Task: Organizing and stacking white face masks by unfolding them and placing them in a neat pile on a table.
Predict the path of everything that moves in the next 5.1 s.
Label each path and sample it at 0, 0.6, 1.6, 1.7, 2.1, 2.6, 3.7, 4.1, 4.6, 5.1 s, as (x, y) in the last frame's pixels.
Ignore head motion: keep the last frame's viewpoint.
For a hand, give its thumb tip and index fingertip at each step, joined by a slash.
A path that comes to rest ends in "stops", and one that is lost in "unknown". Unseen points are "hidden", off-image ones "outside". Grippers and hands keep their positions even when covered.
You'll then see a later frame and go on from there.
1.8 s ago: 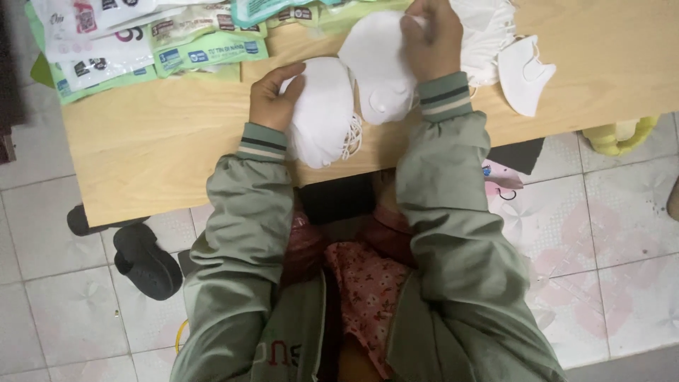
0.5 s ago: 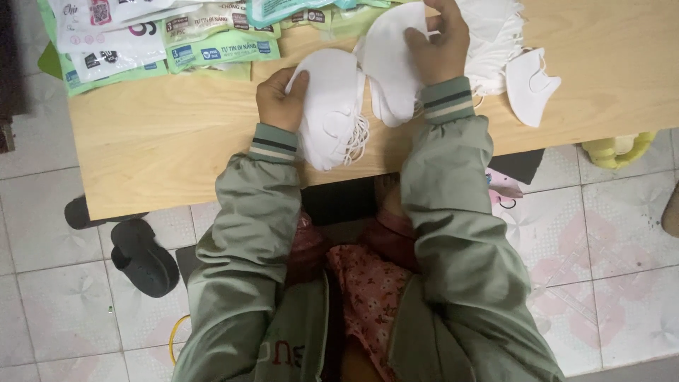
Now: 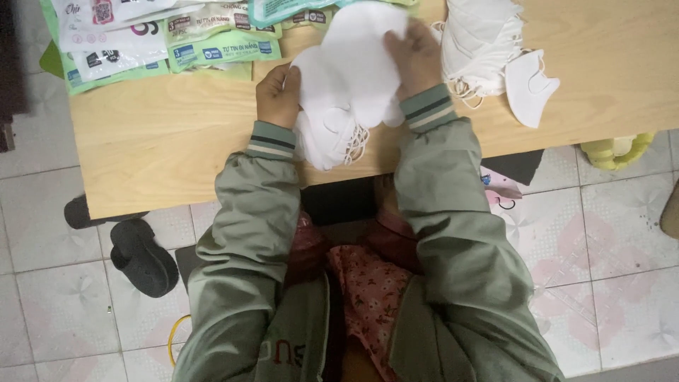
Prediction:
white face mask: (363, 59) (328, 96) hidden hidden hidden hidden hidden hidden hidden hidden
white face mask: hidden (393, 70) (338, 94) (331, 98) (330, 106) (329, 101) hidden hidden hidden hidden
white face mask: hidden hidden (403, 55) (403, 55) (392, 63) (389, 61) (329, 100) (322, 99) hidden hidden
white face mask: hidden hidden hidden hidden hidden hidden (393, 63) (382, 55) (329, 99) (332, 101)
left hand: (293, 68)/(304, 69) (302, 76)/(296, 53) (312, 74)/(316, 70) (308, 74)/(313, 72) (307, 82)/(312, 81) (303, 72)/(307, 65) (303, 79)/(312, 64) (303, 65)/(310, 63) (304, 67)/(310, 67) (307, 74)/(305, 70)
right hand: (385, 34)/(386, 29) (405, 56)/(423, 32) (347, 60)/(353, 45) (377, 43)/(381, 30) (402, 54)/(427, 20) (414, 30)/(423, 25) (413, 47)/(422, 23) (411, 25)/(416, 23) (387, 40)/(396, 34) (415, 55)/(424, 34)

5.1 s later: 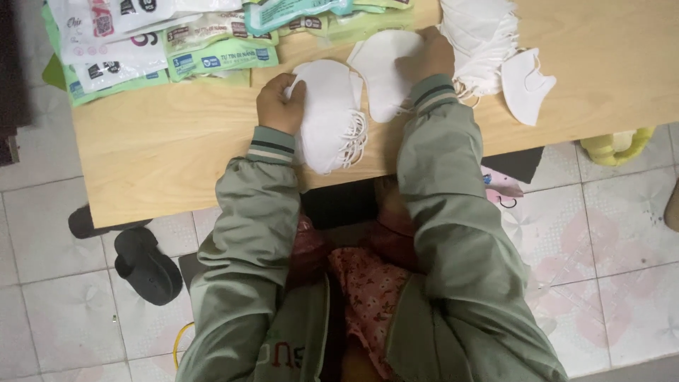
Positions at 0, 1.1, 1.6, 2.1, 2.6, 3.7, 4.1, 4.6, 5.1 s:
stack of white face masks: (329, 119) (334, 117) (328, 116) (328, 118) (329, 119) (331, 117) (319, 110) (320, 101) (234, 58)
white face mask: (386, 70) (324, 92) (322, 98) (324, 107) (326, 108) hidden hidden hidden hidden
white face mask: hidden (382, 66) (382, 66) (382, 66) (385, 68) (327, 97) (307, 86) hidden hidden
white face mask: hidden hidden hidden hidden hidden (379, 71) (377, 71) (312, 73) (231, 56)
left hand: (300, 83)/(298, 79) (295, 68)/(306, 62) (301, 83)/(290, 52) (300, 84)/(308, 72) (300, 86)/(308, 75) (305, 81)/(307, 85) (292, 78)/(292, 76) (272, 70)/(281, 56) (210, 72)/(171, 58)
right hand: (406, 61)/(415, 40) (349, 61)/(346, 57) (387, 53)/(398, 38) (400, 64)/(403, 58) (405, 61)/(417, 43) (383, 60)/(414, 44) (393, 63)/(404, 67) (334, 70)/(342, 55) (292, 119)/(294, 85)

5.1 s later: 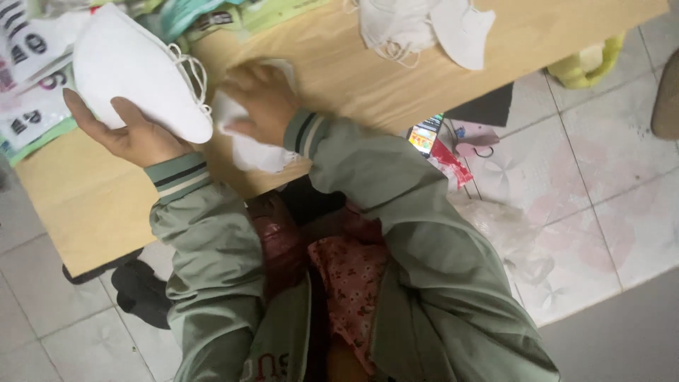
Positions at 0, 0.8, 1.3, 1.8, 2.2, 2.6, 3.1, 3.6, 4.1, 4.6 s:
stack of white face masks: (140, 76) (223, 92) (241, 96) (234, 96) (234, 95) (238, 96) (235, 96) (249, 116) (248, 110) (248, 108)
loose pile of white face masks: (260, 122) (192, 106) (182, 113) stops
white face mask: (138, 74) (224, 92) (241, 94) (233, 94) (233, 93) (237, 94) (234, 94) hidden hidden hidden
white face mask: hidden hidden (319, 58) (319, 58) (319, 58) (318, 58) (289, 60) (258, 98) stops
white face mask: hidden hidden hidden hidden hidden hidden hidden (263, 72) (263, 72) (257, 86)
left hand: (118, 98)/(67, 95) (189, 91)/(138, 65) (207, 92)/(210, 71) (206, 88)/(208, 69) (209, 87)/(209, 69) (212, 86)/(211, 68) (210, 79)/(212, 69) (227, 86)/(217, 67) (223, 88)/(216, 66) (222, 88)/(224, 71)
right hand: (227, 124)/(218, 87) (317, 45)/(333, 4) (345, 25)/outside (340, 17)/(339, 1) (335, 42)/(336, 12) (332, 43)/outside (312, 17)/(312, 14) (264, 58)/(269, 58) (317, 47)/(329, 5) (322, 30)/(328, 20)

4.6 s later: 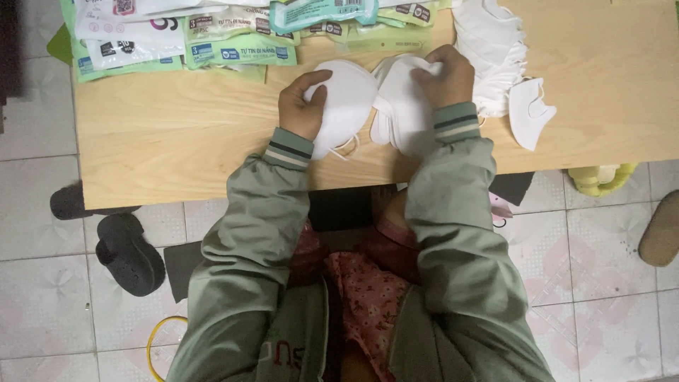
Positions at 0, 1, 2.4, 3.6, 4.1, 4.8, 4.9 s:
white face mask: (410, 100) (342, 102) (328, 98) hidden hidden hidden hidden
white face mask: hidden (406, 90) (406, 90) (368, 98) (398, 98) hidden hidden
white face mask: hidden hidden hidden hidden (394, 93) (356, 102) (350, 106)
left hand: (321, 86)/(329, 74) (331, 87)/(327, 63) (316, 83)/(322, 70) (322, 85)/(320, 63) (322, 86)/(326, 69) (315, 64)/(326, 74) (319, 65)/(315, 90)
right hand: (420, 71)/(429, 65) (359, 74)/(369, 73) (401, 90)/(425, 46) (371, 69)/(380, 58) (390, 79)/(420, 62) (381, 63)/(383, 62) (372, 68)/(376, 67)

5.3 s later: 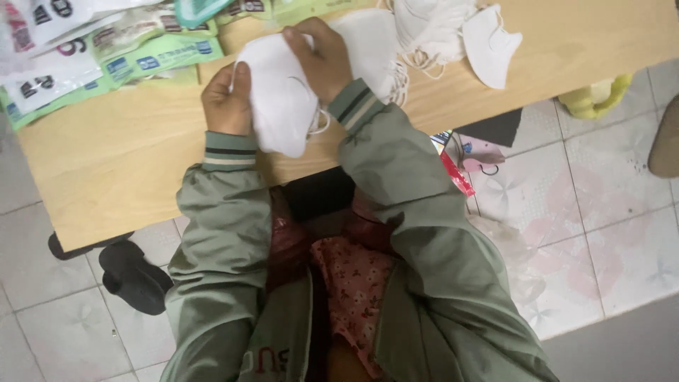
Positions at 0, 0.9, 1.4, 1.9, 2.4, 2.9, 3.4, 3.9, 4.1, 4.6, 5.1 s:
stack of white face masks: (274, 98) (194, 123) (153, 140) (143, 153) (129, 152) (119, 150) (150, 160) (185, 144) (185, 143) (160, 150) (116, 167)
white face mask: (279, 93) (273, 93) (264, 92) hidden hidden hidden hidden hidden hidden hidden hidden
white face mask: (369, 49) (369, 49) (365, 56) (302, 84) (289, 79) (282, 77) hidden hidden hidden hidden hidden
white face mask: hidden hidden hidden hidden (344, 71) (338, 66) (277, 96) (279, 97) (278, 98) (271, 96) (264, 97)
white face mask: hidden hidden hidden hidden hidden hidden hidden (343, 73) (343, 73) (340, 73) (336, 85)
left hand: (243, 65)/(254, 63) (235, 73)/(240, 60) (227, 74)/(234, 60) (245, 69)/(240, 53) (231, 76)/(233, 60) (221, 75)/(227, 59) (248, 65)/(251, 63) (246, 71)/(250, 67) (243, 74)/(246, 69) (234, 72)/(235, 61) (222, 64)/(226, 54)
right hand: (289, 32)/(289, 39) (350, 45)/(376, 13) (349, 25)/(368, 20) (270, 54)/(280, 45) (336, 53)/(357, 13) (349, 15)/(356, 8) (281, 51)/(286, 46) (341, 53)/(354, 15) (339, 55)/(350, 24) (339, 55)/(342, 28) (344, 44)/(343, 34)

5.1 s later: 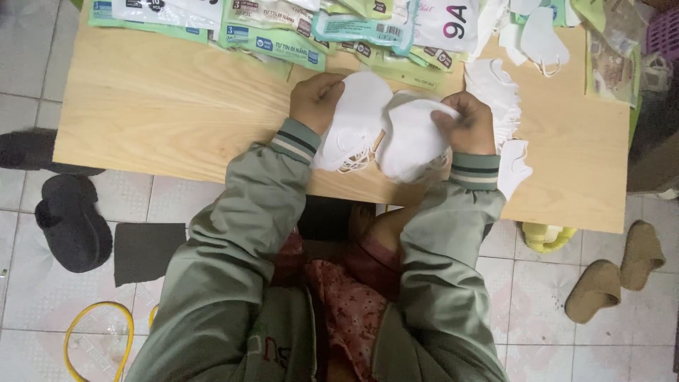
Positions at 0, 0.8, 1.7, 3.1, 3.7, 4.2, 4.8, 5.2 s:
stack of white face masks: (351, 125) (320, 139) stops
white face mask: (414, 138) (372, 125) (312, 71) (351, 101) (350, 108) (355, 114) (340, 94) (321, 66)
white face mask: hidden hidden (345, 128) (372, 116) (355, 114) (358, 117) (341, 97) (322, 67)
left hand: (342, 79)/(344, 73) (355, 88)/(363, 80) (282, 49)/(284, 38) (331, 77)/(333, 67) (333, 80)/(336, 69) (336, 85)/(339, 75) (319, 69)/(321, 57) (297, 57)/(300, 44)
right hand: (435, 113)/(439, 106) (390, 99)/(398, 92) (365, 94)/(370, 85) (407, 99)/(415, 100) (382, 109)/(388, 87) (392, 109)/(395, 115) (373, 94)/(376, 95) (354, 114)/(364, 85)

